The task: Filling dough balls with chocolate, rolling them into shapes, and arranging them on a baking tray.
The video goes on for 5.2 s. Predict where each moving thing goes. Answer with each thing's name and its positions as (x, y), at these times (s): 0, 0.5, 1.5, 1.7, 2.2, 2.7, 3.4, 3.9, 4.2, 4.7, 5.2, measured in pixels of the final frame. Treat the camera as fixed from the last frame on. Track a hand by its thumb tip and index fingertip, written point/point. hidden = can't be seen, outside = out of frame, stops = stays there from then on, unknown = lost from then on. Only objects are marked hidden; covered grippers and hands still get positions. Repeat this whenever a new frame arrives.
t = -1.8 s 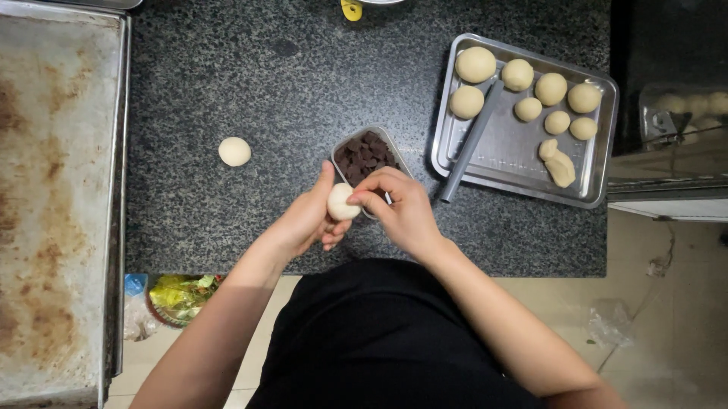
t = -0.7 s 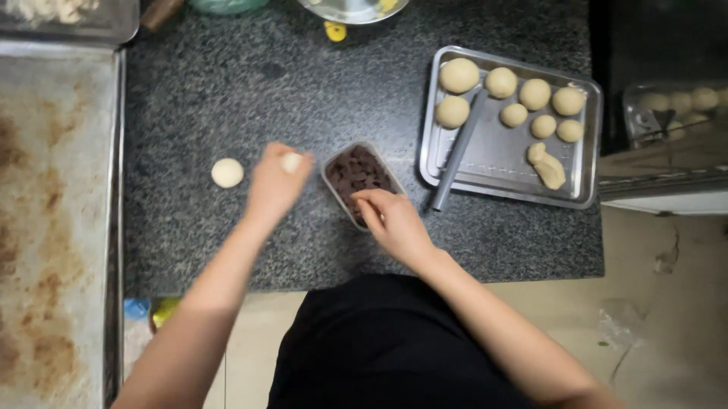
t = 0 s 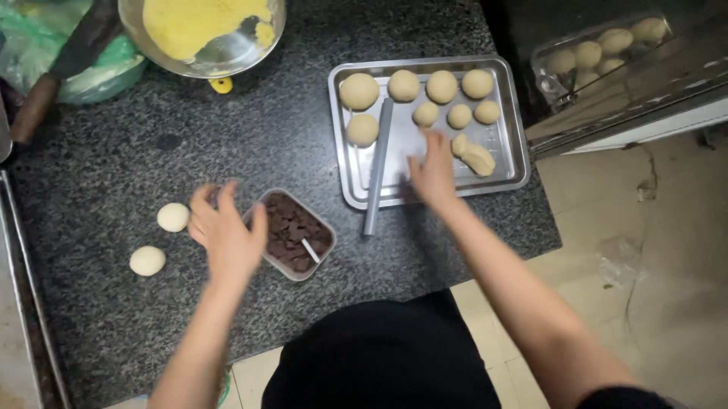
small dough ball: (425, 114) (433, 125) hidden hidden (386, 257) (232, 271) (238, 259) (242, 271) (228, 275) (230, 271) (239, 272)
square chocolate piece: hidden hidden hidden hidden hidden hidden hidden (245, 274) (230, 277) (228, 270) (243, 270)
left hand: (264, 207)/(236, 182) (274, 255)/(244, 228) (254, 270)/(225, 248) (256, 264)/(224, 243) (305, 275)/(308, 261) (225, 267)/(223, 254) (210, 254)/(231, 249) (236, 267)/(240, 257) (222, 268)/(227, 264) (184, 265)/(221, 263) (221, 271)/(235, 257)
right hand: (409, 157)/(421, 131) (423, 137)/(429, 120) (371, 245)/(393, 216) (372, 240)/(392, 212) (388, 276)/(379, 250) (291, 236)/(292, 230) (264, 255)/(269, 244) (261, 264)/(276, 246) (280, 225)/(283, 218) (259, 250)/(266, 243) (255, 275)/(263, 265)

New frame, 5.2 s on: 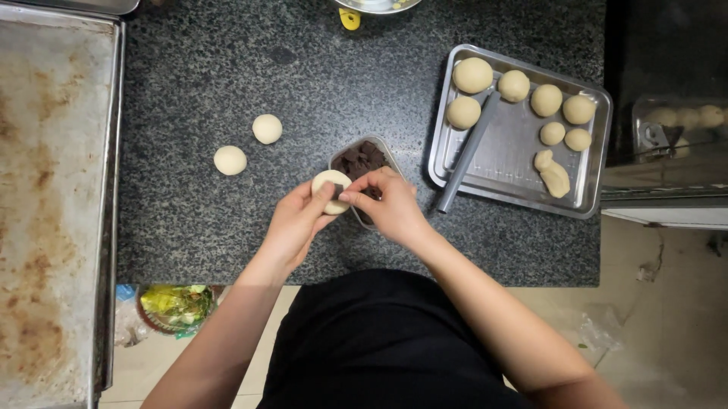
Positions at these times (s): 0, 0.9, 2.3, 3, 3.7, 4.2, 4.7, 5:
small dough ball: (331, 192) (337, 204) (345, 214) (339, 209) (340, 211) (340, 214) (335, 221) (337, 207)
square chocolate piece: (337, 191) hidden (347, 215) hidden hidden hidden hidden hidden
left hand: (328, 182)/(329, 178) (343, 201)/(341, 182) (330, 192)/(335, 177) (330, 177)/(351, 187) (328, 171)/(361, 188) (327, 170)/(352, 207) (319, 164)/(347, 217) (316, 166)/(347, 213)
right hand: (345, 200)/(352, 194) (355, 212)/(351, 211) (349, 229)/(351, 201) (341, 224)/(346, 203) (349, 208)/(349, 205) (343, 214)/(343, 208) (344, 227)/(343, 213) (347, 210)/(354, 204)

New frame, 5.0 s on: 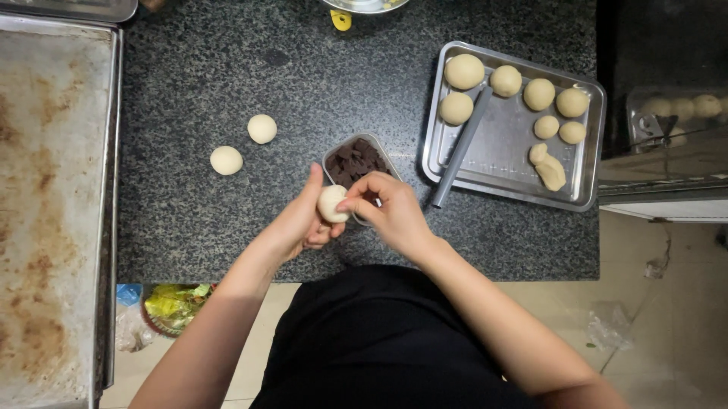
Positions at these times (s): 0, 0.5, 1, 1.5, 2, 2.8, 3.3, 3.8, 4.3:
small dough ball: (333, 203) (329, 229) (278, 189) (276, 186) stops
small dough ball: (546, 127) (546, 127) (546, 127) (546, 127) hidden hidden hidden (460, 227) (314, 199)
left hand: (310, 163)/(343, 210) (334, 186)/(344, 225) (294, 187)/(284, 178) (321, 179)/(310, 164) (352, 207)/(336, 201) (345, 184)/(334, 188) (341, 201)/(329, 198) (377, 214)/(373, 208) (320, 187)/(317, 186)
right hand: (342, 206)/(349, 200) (327, 238)/(339, 227) (349, 215)/(370, 198) (530, 148)/(543, 135) (545, 134)/(556, 123) (452, 213)/(485, 195) (438, 211)/(471, 191) (461, 237)/(463, 209) (368, 192)/(369, 188)

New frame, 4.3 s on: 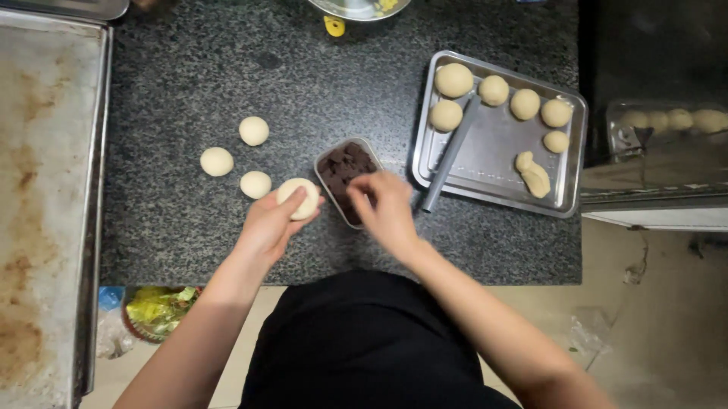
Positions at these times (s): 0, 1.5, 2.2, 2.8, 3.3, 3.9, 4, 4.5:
small dough ball: (298, 199) (300, 189) (300, 190) (304, 193) (309, 195) (320, 193) stops
square chocolate piece: hidden (300, 187) (303, 189) (304, 192) (310, 195) (323, 195) stops
left hand: (304, 187)/(302, 186) (306, 186)/(296, 179) (297, 178)/(296, 179) (296, 179)/(299, 182) (294, 179)/(304, 184) (319, 186)/(320, 180) (318, 184)/(320, 178) (322, 191)/(322, 178)
right hand: (351, 192)/(353, 188) (376, 182)/(379, 171) (353, 187)/(348, 171) (348, 202)/(351, 189) (338, 200)/(346, 192) (332, 198)/(334, 192) (333, 196)/(336, 190) (347, 208)/(341, 169)

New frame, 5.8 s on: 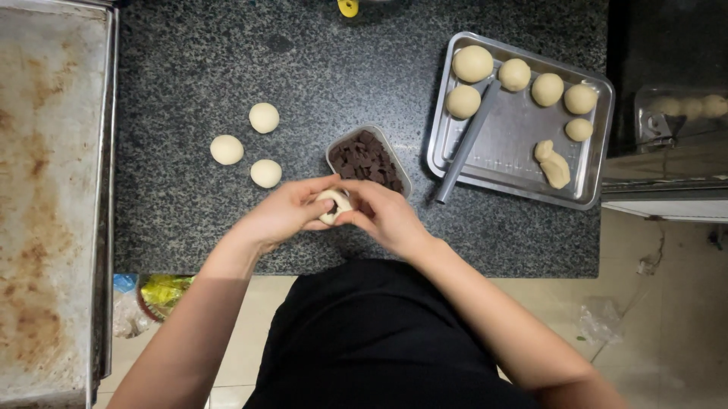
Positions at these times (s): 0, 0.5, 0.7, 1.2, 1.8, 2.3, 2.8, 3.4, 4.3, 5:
small dough ball: (333, 207) (335, 206) (330, 211) (337, 196) (334, 200) (332, 205) (338, 196) (334, 197) (306, 200) (335, 178)
left hand: (329, 203)/(334, 176) (335, 204)/(334, 177) (328, 209)/(333, 181) (322, 171)/(336, 174) (322, 167)/(349, 185) (316, 163)/(345, 192) (321, 157)/(356, 185) (307, 153)/(350, 193) (314, 180)/(315, 186) (327, 189)/(327, 163)
right hand: (335, 218)/(339, 189) (339, 225)/(347, 203) (337, 226)/(336, 205) (339, 211)/(351, 176) (334, 207)/(346, 200) (334, 209)/(340, 203) (343, 194)/(348, 194) (341, 197)/(350, 194) (402, 176)/(414, 197) (325, 186)/(322, 171)

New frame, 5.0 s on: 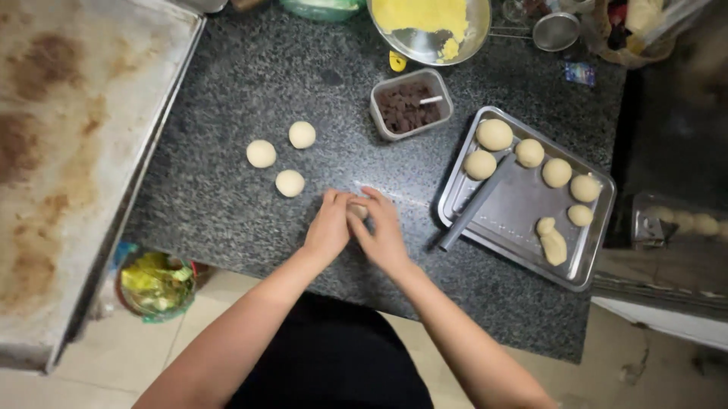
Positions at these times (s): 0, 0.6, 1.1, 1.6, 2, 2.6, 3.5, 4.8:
small dough ball: (290, 183) (290, 183) (290, 183) (290, 183) (290, 183) (290, 183) (290, 183) (310, 192)
small dough ball: (357, 211) hidden hidden (360, 204) (350, 200) (340, 233) (325, 226) outside
left hand: (347, 220)/(353, 197) (231, 206)/(221, 191) (239, 203)/(224, 186) (242, 203)/(226, 187) (240, 205)/(224, 187) (234, 198)/(219, 181) (333, 241)/(330, 209) outside
right hand: (348, 217)/(349, 202) (333, 236)/(322, 225) (369, 238)/(374, 244) (348, 196)/(345, 180) (340, 192)/(334, 176) (327, 236)/(331, 220) (347, 244)/(375, 215) (273, 216)/(279, 195)

